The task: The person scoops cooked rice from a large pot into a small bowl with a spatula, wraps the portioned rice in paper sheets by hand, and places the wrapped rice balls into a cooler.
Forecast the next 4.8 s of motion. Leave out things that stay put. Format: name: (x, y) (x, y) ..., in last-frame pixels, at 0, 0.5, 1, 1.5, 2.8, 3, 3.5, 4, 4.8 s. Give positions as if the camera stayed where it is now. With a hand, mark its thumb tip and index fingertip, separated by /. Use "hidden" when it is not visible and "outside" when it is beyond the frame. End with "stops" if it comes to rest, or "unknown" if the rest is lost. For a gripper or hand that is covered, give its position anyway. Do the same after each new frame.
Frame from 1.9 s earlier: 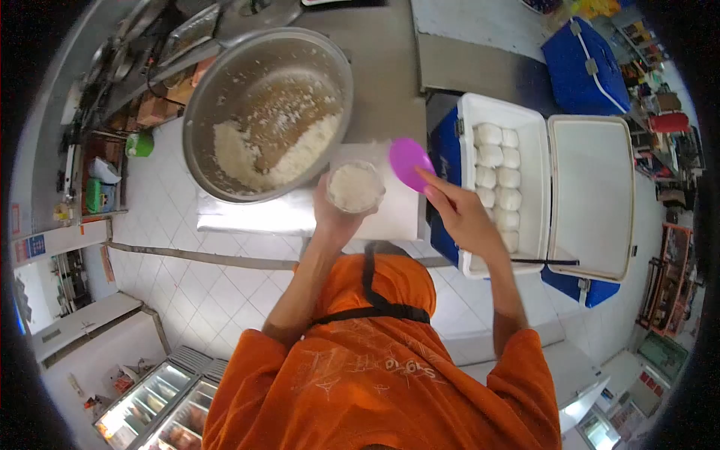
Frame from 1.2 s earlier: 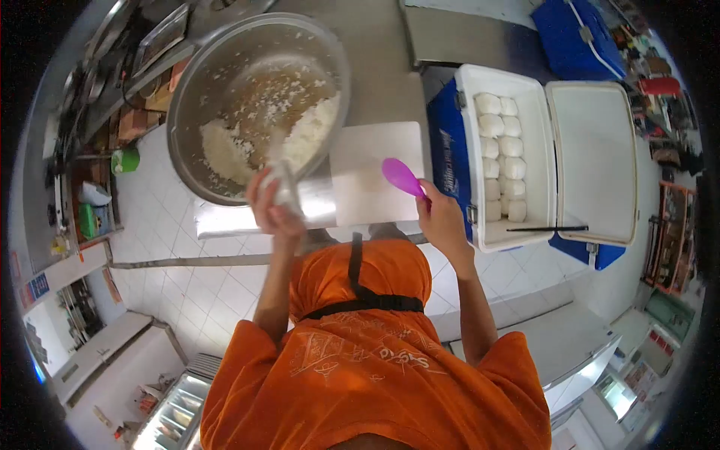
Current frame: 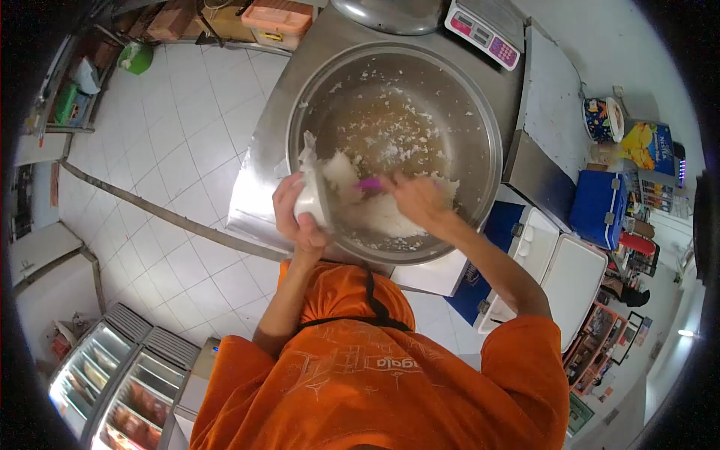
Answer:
purple rice spatula: (372, 184) (346, 179) (363, 154) (338, 171) (392, 210) (411, 194) (401, 157) (358, 199) (392, 214)
small plastic-lined bowl: (314, 200) (311, 198) (317, 198) (316, 192) (345, 212) (362, 195) (305, 212) (313, 210) (320, 214)
left hand: (303, 215)/(298, 178) (300, 206)/(294, 174) (305, 206)/(298, 175) (303, 196)/(298, 170) (324, 206)/(327, 185) (335, 177)/(357, 167) (275, 223)/(278, 193) (291, 226)/(288, 193) (297, 229)/(297, 193)
right hand: (402, 192)/(386, 175) (369, 186)/(361, 173) (381, 157)/(377, 148) (358, 176)/(355, 168) (408, 221)/(392, 210) (427, 208)/(416, 189) (420, 166)/(413, 149) (376, 205)/(367, 195) (410, 221)/(399, 213)

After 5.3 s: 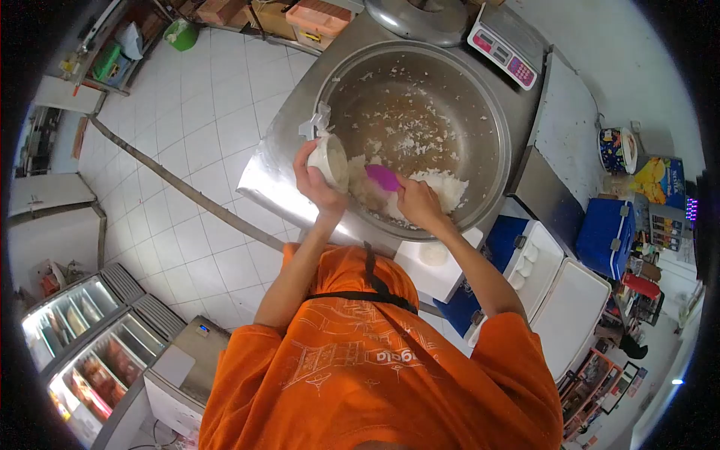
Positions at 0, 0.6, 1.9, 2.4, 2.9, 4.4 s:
purple rice spatula: (384, 178) (387, 196) (411, 145) (399, 150) (412, 174) (410, 181)
small plastic-lined bowl: (328, 163) (333, 164) (379, 154) (380, 148) (399, 163) (362, 129)
molded rice ball: hidden hidden (382, 153) (382, 148) (399, 163) (363, 129)
left hand: (310, 167)/(312, 144) (314, 162)/(322, 141) (375, 130)/(393, 136) (380, 122)/(403, 131) (393, 133)/(411, 139) (342, 110)/(367, 110)
right hand: (402, 190)/(398, 178) (403, 205)/(392, 206) (427, 177)/(449, 158) (408, 179)/(418, 160) (402, 192)/(397, 183) (414, 202)/(422, 188)

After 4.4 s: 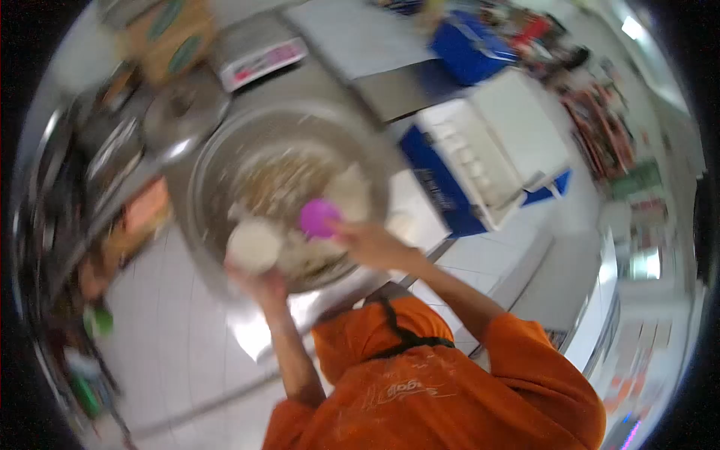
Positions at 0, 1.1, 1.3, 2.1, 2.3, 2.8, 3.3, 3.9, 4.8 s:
purple rice spatula: (322, 219) (307, 202) stops
small plastic-lined bowl: (254, 246) (407, 164) (375, 162) stops
molded rice ball: (254, 245) (406, 164) (374, 161) stops
left hand: (229, 258)/(239, 234) (427, 256)/(420, 251) (422, 262)/(416, 252) (405, 261)/(401, 258) (413, 260)/(408, 256) (387, 243)/(381, 234) (432, 221)/(429, 204) (422, 208)/(421, 204) (432, 235)/(419, 217)
right hand: (337, 240)/(329, 224) (407, 176)/(414, 141) (377, 176)/(384, 144) (447, 230)/(444, 229) (445, 225)/(444, 222) (428, 203)/(430, 200) (463, 159)/(427, 167) (448, 172)/(417, 181) (430, 220)/(423, 212)

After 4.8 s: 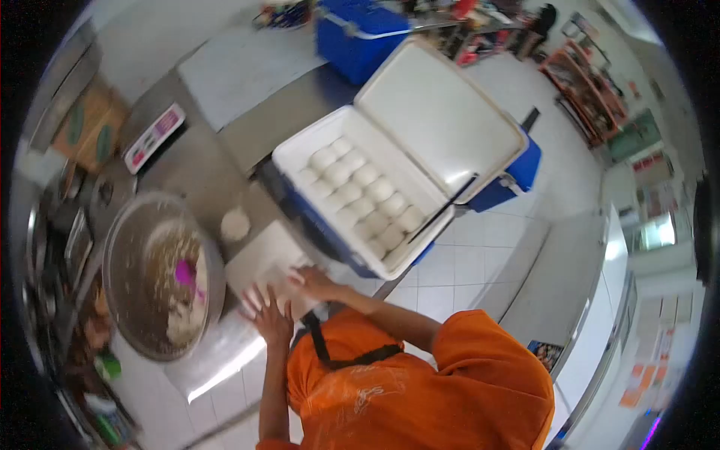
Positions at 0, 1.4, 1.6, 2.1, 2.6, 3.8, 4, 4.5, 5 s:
large metal rice pot: (162, 277) (162, 277) (160, 274) (145, 261) stops
white paper wrapping sheet: (273, 273) (269, 283) (268, 281) (268, 285) (275, 290) (276, 279) (271, 279) (275, 283) (266, 285)
left hand: (288, 301)/(268, 284) (290, 339)/(284, 323) (287, 337)/(283, 324) (273, 326)/(274, 323) (248, 299)/(248, 298) (292, 310)/(274, 289) (291, 307)/(274, 288) (272, 309)/(258, 298) (252, 295)/(240, 286)
right hand: (290, 282)/(293, 268) (213, 303)/(212, 306) (199, 294)/(202, 287) (199, 283)/(204, 266) (289, 270)/(293, 264) (257, 267)/(258, 266) (263, 283)/(263, 282) (274, 300)/(268, 292) (270, 268)/(267, 261)

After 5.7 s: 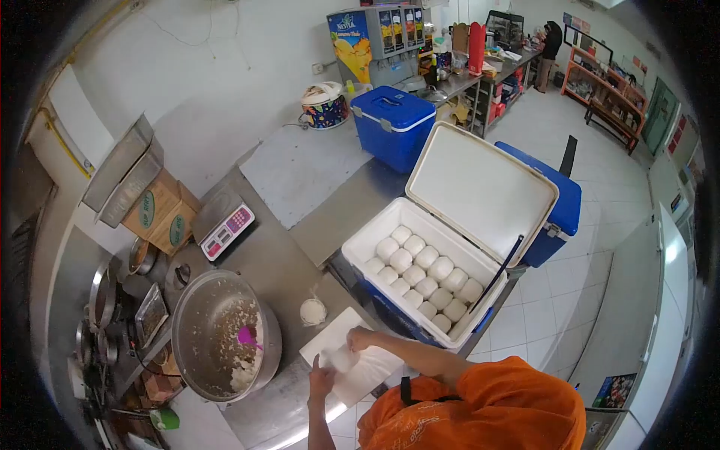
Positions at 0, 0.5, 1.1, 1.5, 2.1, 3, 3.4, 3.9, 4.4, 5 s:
small plastic-lined bowl: (313, 312) (313, 312) (313, 312) (313, 312) (313, 312) (313, 312) (313, 312) (313, 313) (354, 351) (336, 346)
molded rice ball: (341, 359) (358, 382) (348, 390) (343, 371) (411, 276) hidden hidden hidden hidden hidden
white paper wrapping sheet: (341, 359) (358, 382) (348, 390) (343, 371) (411, 276) hidden hidden hidden hidden hidden
molded rice ball: (313, 312) (313, 312) (313, 312) (313, 312) (313, 312) (313, 312) (313, 312) (313, 312) (354, 352) (337, 346)
left hand: (331, 371)/(328, 366) (354, 386)/(355, 376) (334, 382)/(325, 369) (337, 374)/(342, 369) (168, 333)/(163, 327) (173, 377)/(164, 366) (234, 407)/(226, 396) (353, 386)/(330, 373) (348, 383)/(328, 367) (352, 400)/(345, 390)
right hand: (352, 348)/(348, 343) (366, 372)/(361, 368) (342, 395)/(339, 384) (335, 384)/(340, 350) (408, 267)/(417, 266) (386, 282)/(389, 276) (330, 304)/(310, 326) (318, 298)/(311, 311) (349, 362)/(348, 341) (332, 359)/(330, 337)

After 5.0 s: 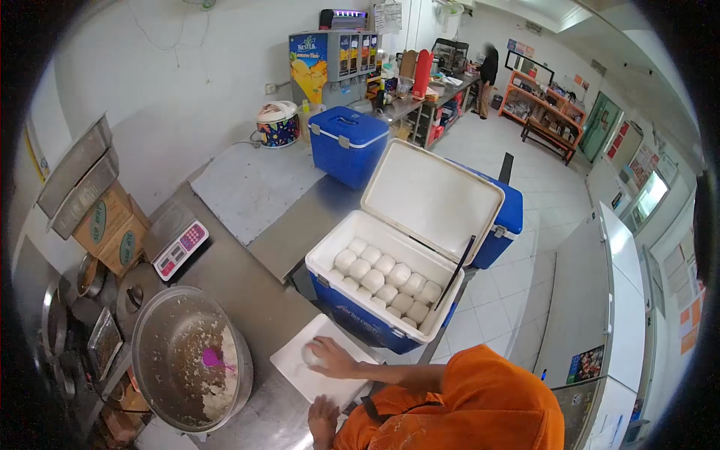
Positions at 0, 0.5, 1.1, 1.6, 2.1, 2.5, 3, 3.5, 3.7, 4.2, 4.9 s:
small plastic-lined bowl: (314, 354) (276, 309) stops
molded rice ball: (314, 355) (328, 359) (328, 359) (328, 359) (328, 359) hidden hidden hidden hidden (325, 360) (326, 360)
left hand: (339, 409)/(330, 399) (336, 404)/(335, 402) (326, 397)/(323, 395) (314, 389)/(312, 388) (298, 387)/(290, 386) (351, 382)/(334, 365) (354, 377)/(335, 361) (351, 380)/(334, 366) (341, 376)/(322, 363) (316, 364)/(310, 362) (315, 372)/(314, 368)
right hand: (313, 368)/(308, 345) (307, 339)/(307, 335) (357, 377)/(359, 375) (348, 363)/(346, 357) (345, 348)/(348, 347) (355, 347)/(355, 341) (319, 339)/(315, 336) (335, 366)/(331, 363) (339, 370)/(331, 365) (333, 348)/(330, 340) (336, 353)/(336, 351)

